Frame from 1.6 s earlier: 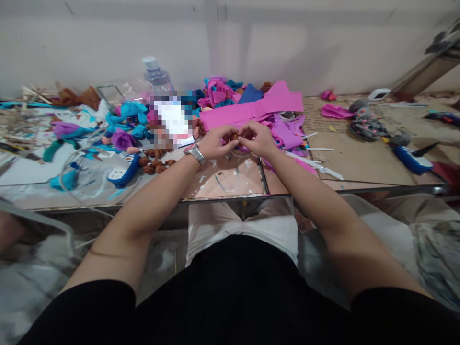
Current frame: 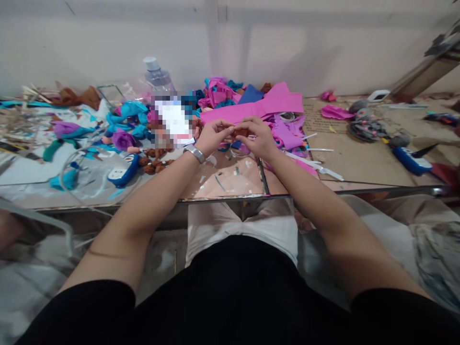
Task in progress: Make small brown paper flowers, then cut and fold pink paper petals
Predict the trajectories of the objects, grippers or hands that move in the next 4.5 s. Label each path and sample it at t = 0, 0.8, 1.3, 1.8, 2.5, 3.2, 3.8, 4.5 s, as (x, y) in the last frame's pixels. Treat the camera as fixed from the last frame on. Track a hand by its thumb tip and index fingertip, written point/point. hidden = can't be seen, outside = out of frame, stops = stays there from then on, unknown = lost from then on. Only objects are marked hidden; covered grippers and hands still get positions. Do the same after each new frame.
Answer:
small brown paper piece: (236, 132) (236, 132) (237, 128) (239, 137) (241, 145) (239, 140) (235, 128) (235, 128)
thin white tape roll: (240, 149) (240, 149) (240, 149) (244, 150) (246, 145) (245, 134) (238, 127) (238, 122)
left hand: (236, 128)/(231, 127) (239, 133)/(234, 128) (236, 130)/(231, 127) (237, 135)/(235, 129) (238, 145)/(241, 136) (235, 138)/(235, 128) (231, 125)/(230, 120) (230, 126)/(230, 119)
right hand: (233, 138)/(234, 130) (236, 134)/(240, 130) (238, 132)/(238, 128) (251, 143)/(246, 140) (250, 142)/(243, 139) (251, 129)/(244, 124) (234, 140)/(235, 138) (239, 139)/(240, 143)

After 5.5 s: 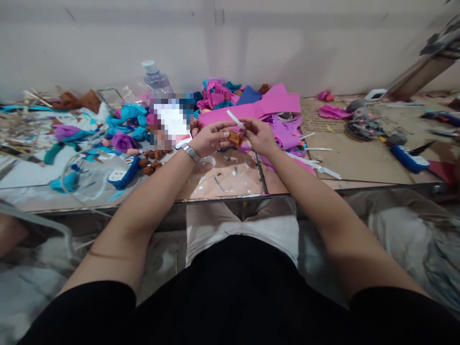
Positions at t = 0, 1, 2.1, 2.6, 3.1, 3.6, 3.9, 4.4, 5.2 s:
small brown paper piece: (235, 139) (236, 140) (236, 141) (234, 140) (238, 149) (239, 154) (240, 153) (240, 153) (236, 146)
thin white tape roll: (236, 120) (244, 119) (234, 124) (234, 120) (240, 129) (243, 130) (248, 126) (247, 134) (241, 133)
left hand: (231, 135)/(234, 125) (232, 136)/(236, 124) (233, 138)/(235, 125) (231, 136)/(234, 128) (239, 152)/(240, 144) (239, 155)/(241, 146) (239, 153)/(242, 140) (241, 153)/(242, 144) (237, 145)/(239, 136)
right hand: (238, 127)/(235, 123) (240, 128)/(239, 135) (242, 129)/(236, 132) (239, 134)/(237, 137) (238, 134)/(235, 133) (234, 138)/(235, 135) (240, 128)/(243, 135) (249, 114)/(246, 134) (241, 125)/(239, 123)

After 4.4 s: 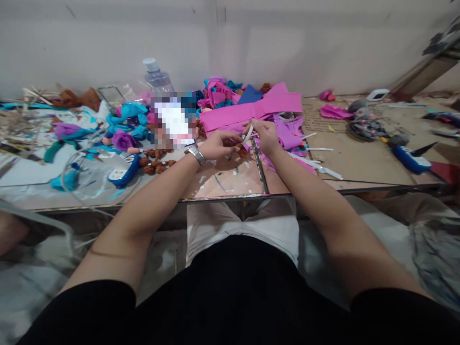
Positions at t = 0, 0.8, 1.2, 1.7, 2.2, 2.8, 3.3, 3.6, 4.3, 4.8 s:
small brown paper piece: (241, 152) (237, 145) (238, 142) (240, 150) (240, 153) (240, 154) (240, 154) (240, 154) (241, 158) (239, 145)
left hand: (242, 152)/(243, 143) (239, 145)/(240, 135) (238, 141)/(237, 132) (239, 149)/(243, 134) (237, 151)/(244, 136) (238, 154)/(245, 139) (238, 153)/(245, 139) (238, 153)/(246, 139) (238, 155)/(247, 140) (238, 144)/(240, 128)
right hand: (251, 113)/(247, 134) (243, 124)/(240, 122) (244, 125)/(244, 113) (242, 134)/(243, 114) (243, 125)/(243, 115) (245, 121)/(246, 122) (246, 123)/(248, 118) (245, 123)/(245, 123) (249, 119)/(247, 126) (240, 126)/(247, 132)

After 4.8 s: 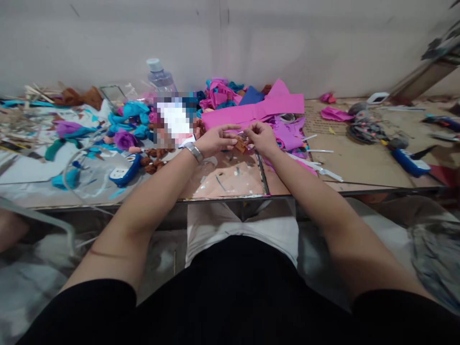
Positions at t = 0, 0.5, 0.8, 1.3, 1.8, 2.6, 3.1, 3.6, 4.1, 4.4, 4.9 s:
thin white tape roll: (246, 140) (242, 136) (241, 135) (241, 136) (241, 137) (239, 135) (239, 137) (239, 137) (239, 137) (238, 134) (243, 135)
right hand: (242, 126)/(249, 132) (240, 132)/(244, 132) (236, 136)/(243, 135) (235, 137)/(243, 138) (237, 138)/(244, 140) (237, 138)/(242, 138) (240, 146)/(244, 142) (241, 145)/(243, 142) (238, 145)/(245, 143) (236, 141)/(239, 136) (241, 127)/(249, 129)

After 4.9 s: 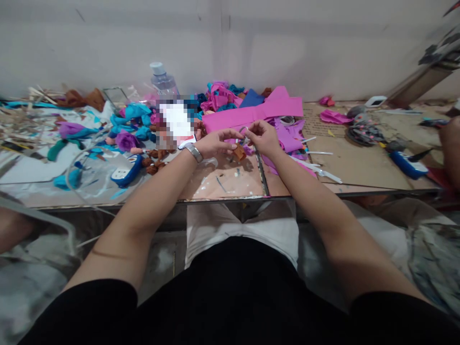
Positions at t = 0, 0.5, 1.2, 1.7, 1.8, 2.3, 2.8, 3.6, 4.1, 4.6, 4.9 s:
small brown paper piece: (239, 153) (241, 157) (240, 143) (239, 142) (239, 143) (241, 146) (240, 147) (240, 147) (240, 147) (242, 151) (242, 153)
thin white tape roll: (244, 137) (242, 137) (239, 121) (238, 121) (239, 121) (242, 126) (242, 127) (241, 127) (241, 127) (245, 131) (245, 135)
small dark thread snips: hidden hidden (250, 139) (254, 120) (251, 120) (250, 127) (250, 129) (249, 128) (250, 128) (262, 119) (261, 120)
left hand: (238, 150)/(241, 138) (240, 154)/(248, 142) (240, 143)/(241, 131) (239, 141)/(241, 130) (239, 141)/(241, 131) (239, 146)/(242, 136) (238, 146)/(242, 136) (239, 146)/(242, 136) (240, 146)/(241, 136) (242, 150)/(243, 141) (243, 152)/(245, 145)
right hand: (242, 130)/(249, 131) (242, 130)/(249, 134) (250, 145)/(246, 138) (256, 122)/(249, 127) (255, 124)/(247, 126) (248, 130)/(242, 126) (247, 129)/(243, 132) (248, 129)/(243, 132) (246, 132)/(242, 127) (249, 125)/(249, 121) (245, 129)/(249, 121)

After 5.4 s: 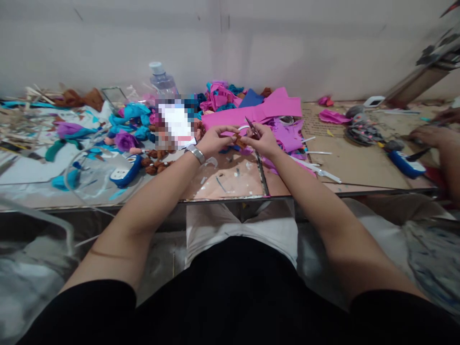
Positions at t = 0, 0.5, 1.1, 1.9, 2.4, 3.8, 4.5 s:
thin white tape roll: (244, 133) (246, 150) stops
right hand: (240, 139)/(246, 136) (237, 139)/(241, 138) (237, 134)/(243, 133) (239, 131)/(243, 131) (238, 130)/(244, 133) (235, 132)/(243, 135) (238, 138)/(240, 136)

